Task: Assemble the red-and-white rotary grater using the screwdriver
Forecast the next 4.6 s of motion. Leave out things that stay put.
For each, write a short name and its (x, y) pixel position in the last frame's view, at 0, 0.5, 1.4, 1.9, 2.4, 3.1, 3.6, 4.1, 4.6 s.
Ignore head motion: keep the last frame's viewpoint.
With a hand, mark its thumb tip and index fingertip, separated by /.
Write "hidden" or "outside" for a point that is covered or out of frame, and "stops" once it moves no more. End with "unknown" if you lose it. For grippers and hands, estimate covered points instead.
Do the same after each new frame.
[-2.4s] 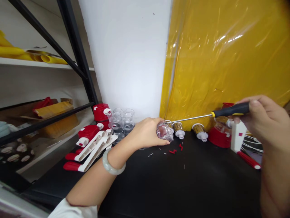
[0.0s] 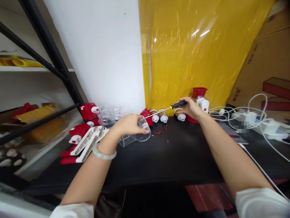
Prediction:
black and yellow screwdriver: (172, 107) (176, 115) (176, 117) (176, 116) (176, 118) stops
clear plastic grater housing: (138, 133) (142, 140) (143, 143) stops
left hand: (150, 133)/(145, 122) (152, 141)/(148, 125) (153, 141)/(149, 127) stops
right hand: (182, 98)/(182, 101) (187, 108)/(184, 110) (188, 107)/(186, 112) (185, 110)/(185, 113) (187, 107)/(186, 115) (187, 108)/(186, 115) (186, 108)/(184, 114) (186, 111)/(185, 111) (184, 111)/(186, 117)

